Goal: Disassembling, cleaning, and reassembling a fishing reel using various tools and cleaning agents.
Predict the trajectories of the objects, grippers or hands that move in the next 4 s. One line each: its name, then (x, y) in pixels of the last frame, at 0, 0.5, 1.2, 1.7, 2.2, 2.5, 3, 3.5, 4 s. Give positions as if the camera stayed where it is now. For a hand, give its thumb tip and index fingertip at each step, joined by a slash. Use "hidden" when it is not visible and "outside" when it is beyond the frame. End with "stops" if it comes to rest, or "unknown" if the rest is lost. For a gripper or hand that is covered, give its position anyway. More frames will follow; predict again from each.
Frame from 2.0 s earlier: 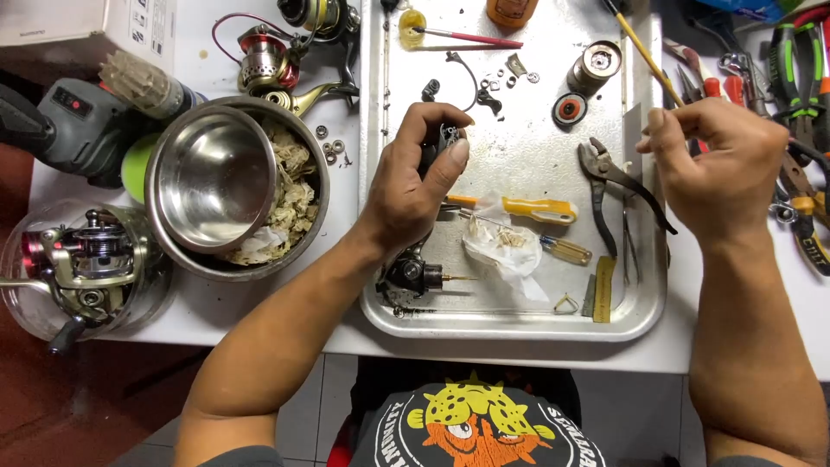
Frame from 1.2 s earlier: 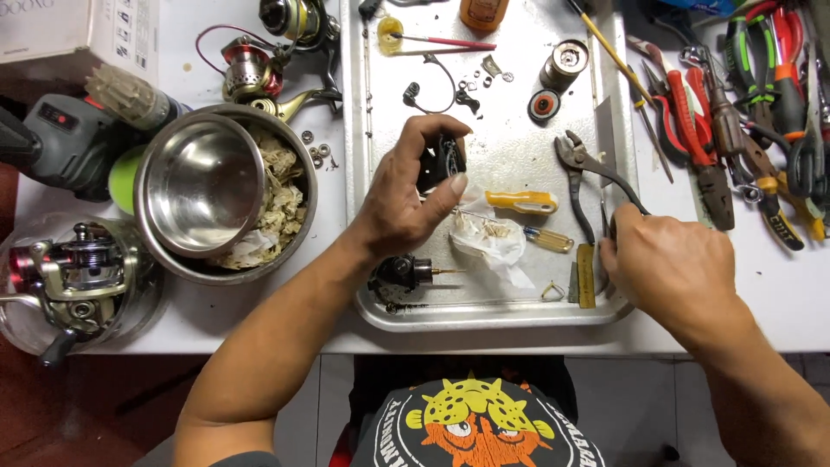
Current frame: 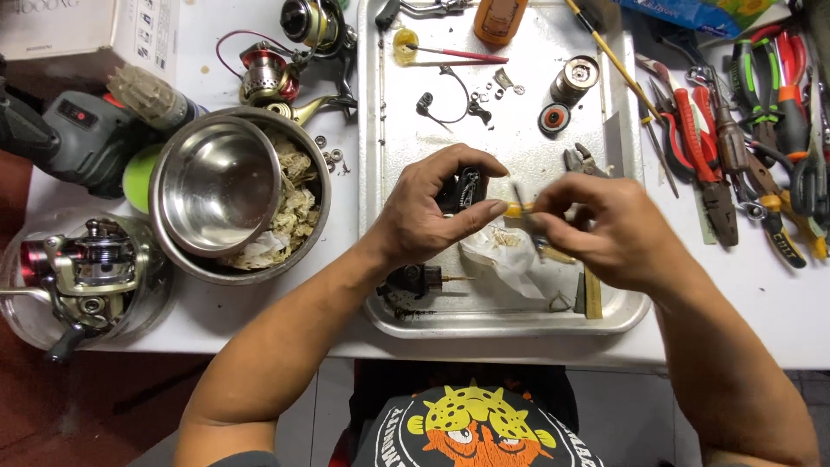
metal tweezers: (529, 218) (493, 193) (540, 162) (550, 156) (545, 160) (541, 162) (544, 164) (546, 164) (551, 161)
left hand: (501, 206)/(502, 178) (493, 192)/(489, 172) (492, 210)/(502, 180) (495, 200)/(503, 177) (503, 200)/(509, 177) (496, 196)/(505, 173) (496, 196)/(507, 183) (492, 198)/(507, 186) (497, 190)/(520, 174)
right hand: (530, 225)/(534, 220) (493, 226)/(486, 215) (519, 201)/(517, 181) (524, 194)/(533, 172) (517, 187)/(524, 175) (512, 187)/(516, 176) (518, 192)/(523, 184) (524, 192)/(528, 185) (522, 185)/(527, 181)

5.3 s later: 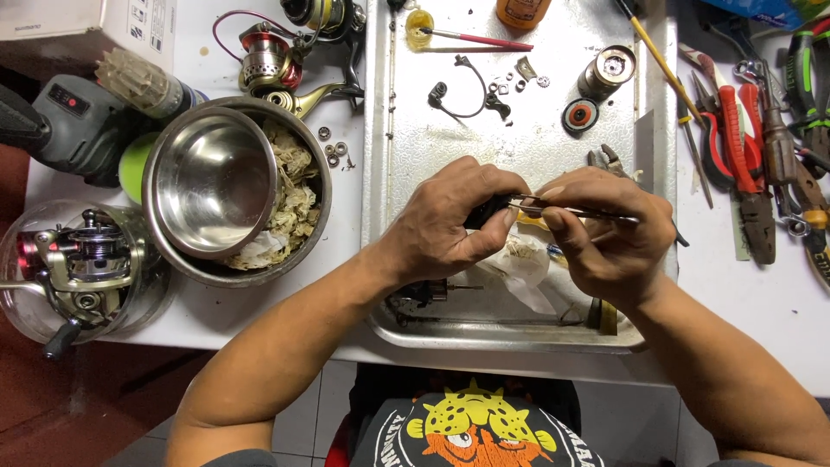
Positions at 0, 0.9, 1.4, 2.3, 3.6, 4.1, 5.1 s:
black reel rotor: (485, 210) (486, 214) (481, 212) (469, 202) (471, 203) (462, 184) (479, 199)
metal tweezers: (573, 211) (551, 226) (579, 220) (570, 236) (573, 215) (580, 129) (584, 180)
small metal spring: hidden hidden (522, 196) (515, 201) (517, 200) (544, 123) (529, 104)
left hand: (512, 212)/(533, 189) (518, 246)/(530, 159) (515, 244)/(526, 170) (512, 211)/(510, 194) (509, 212)/(511, 199) (503, 205)/(497, 137) (508, 226)/(519, 175)
right hand: (544, 209)/(555, 201) (520, 213)/(523, 210) (540, 199)/(548, 190) (535, 202)/(544, 198) (524, 210)/(530, 200) (556, 130)/(565, 124) (600, 177)/(554, 171)

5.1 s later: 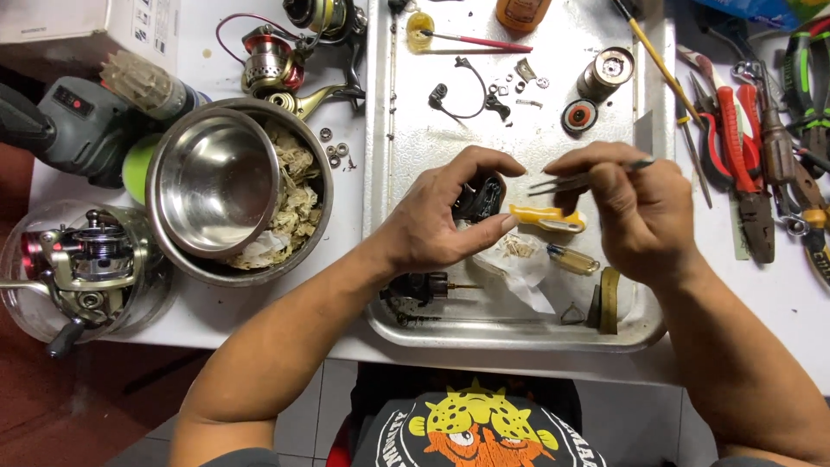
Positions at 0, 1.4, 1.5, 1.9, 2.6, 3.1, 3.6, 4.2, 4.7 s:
black reel rotor: (480, 197) (490, 216) (492, 218) (494, 215) (466, 185) (466, 190) (483, 192) (465, 169) (483, 175)
metal tweezers: (584, 178) (577, 204) (573, 210) (573, 222) (592, 80) (591, 29) (603, 166) (575, 167) (562, 190)
small bent wire pin: hidden hidden hidden (526, 212) (550, 104) (554, 97) stops
left hand: (508, 224)/(518, 173) (523, 248)/(536, 177) (525, 251)/(537, 177) (526, 247)/(537, 181) (501, 205)/(502, 143) (486, 221)/(502, 144) (490, 226)/(516, 163) (450, 140)/(481, 118) (465, 149)/(493, 134)
right hand: (599, 175)/(554, 170) (546, 216)/(551, 200) (537, 219)/(547, 204) (541, 224)/(548, 213) (550, 69)/(574, 79) (545, 44)/(576, 38) (583, 173)/(587, 160) (554, 174)/(556, 146) (552, 194)/(555, 181)

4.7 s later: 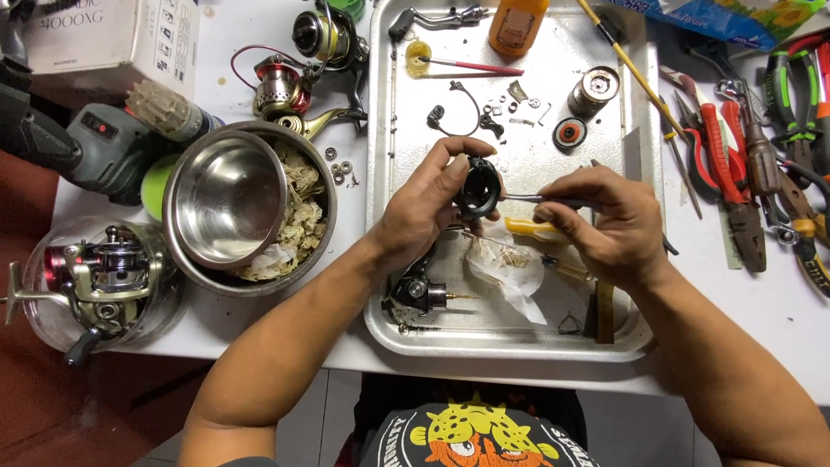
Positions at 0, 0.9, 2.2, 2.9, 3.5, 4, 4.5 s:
black reel rotor: (476, 187) (469, 198) (489, 178) (511, 75) (467, 88) stops
metal tweezers: (551, 200) (546, 204) (523, 199) stops
left hand: (458, 162)/(485, 149) (454, 153)/(475, 163) (468, 162)/(464, 140) (472, 181)/(471, 164) (437, 160)/(439, 172) (467, 176)/(464, 178) (481, 177)/(477, 171)
right hand: (542, 204)/(544, 191) (535, 211)/(533, 192) (505, 218)/(537, 146) (500, 117)/(512, 35) (481, 114)/(473, 31) (550, 210)/(544, 182) (510, 321)/(503, 258)

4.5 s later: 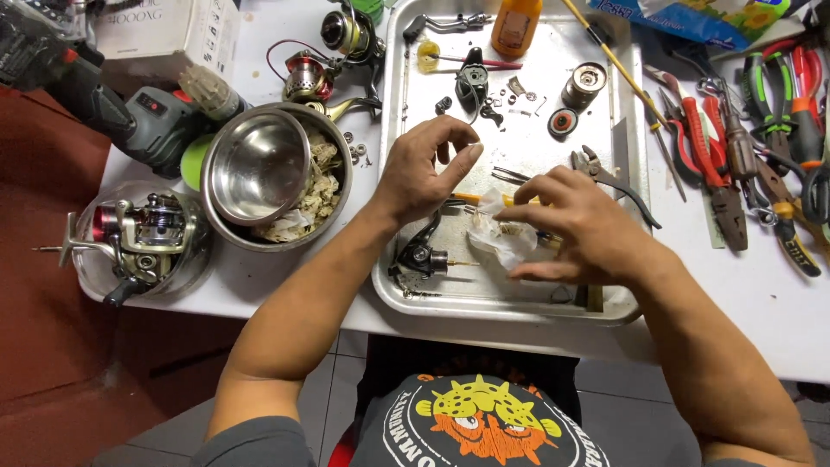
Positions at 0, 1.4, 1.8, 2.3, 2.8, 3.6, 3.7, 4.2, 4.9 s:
stained white tissue: (501, 239) (510, 208) (517, 216) (633, 144) (781, 124) hidden hidden hidden (717, 105)
black reel body with shaft: (419, 256) (419, 256) (419, 256) (419, 256) (419, 256) (427, 258) (431, 262) (393, 279) (332, 317)
left hand: (481, 146)/(478, 142) (512, 216)/(494, 222) (516, 221)/(499, 226) (506, 195)/(501, 172) (500, 217)/(489, 188) (440, 288)/(445, 236) (441, 287)/(444, 246) (407, 295)/(406, 265) (346, 328)/(335, 299)
right hand: (505, 275)/(500, 218) (528, 221)/(521, 190) (521, 220)/(520, 184) (662, 159)/(681, 137) (780, 121)/(808, 99) (654, 137)/(670, 111) (652, 142)/(669, 116) (658, 147)/(676, 118) (658, 142)/(677, 110)

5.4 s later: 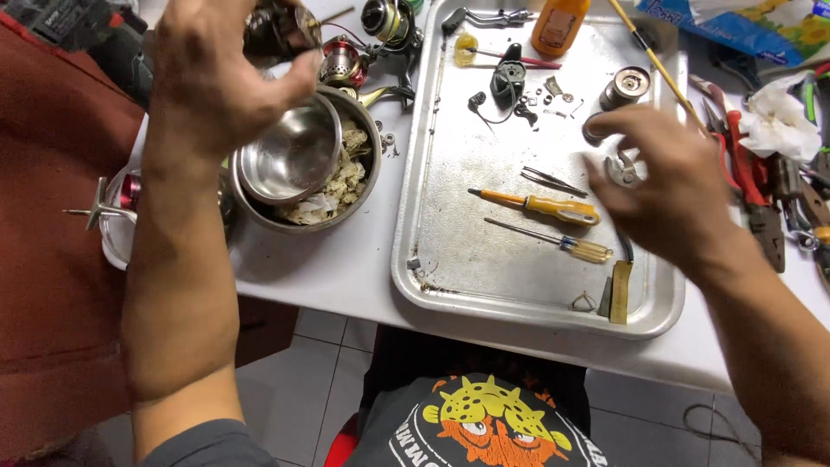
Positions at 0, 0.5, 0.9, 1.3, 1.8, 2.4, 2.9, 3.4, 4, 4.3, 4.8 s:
black reel body with shaft: (279, 31) (314, 44) outside (341, 49) (388, 93) (395, 111) stops
small steel bowl: (289, 149) (297, 151) (307, 143) (556, 150) (566, 193) (553, 209) (544, 205) (473, 244) (465, 240) (470, 236) (506, 230)
yellow-handled screwdriver: (549, 206) (549, 206) (549, 206) (549, 206) (549, 206) (549, 206) (549, 206) (549, 206) (539, 218) (553, 213) (660, 162)
clear amber-handled screwdriver: (577, 246) (577, 246) (577, 246) (577, 246) (577, 246) hidden hidden hidden hidden hidden (665, 237)
left hand: (309, 51)/(266, 18) (335, 60)/(307, 11) (297, 7)/outside (362, 62)/(338, 18) (411, 115)/(396, 78) (405, 133)/(405, 97) (405, 127)/(401, 85) (464, 201)/(476, 180) (451, 187)/(473, 174) (457, 184)/(478, 169) (499, 179)/(504, 166)
right hand: (581, 156)/(590, 131) (327, 140)/(370, 163) (358, 124)/(377, 155) (611, 146)/(619, 194) (624, 192)/(635, 237) (609, 205)/(628, 249) (599, 199)/(596, 229) (517, 218)/(535, 246) (553, 254)/(555, 214) (567, 240)/(569, 216) (650, 186)/(654, 179)

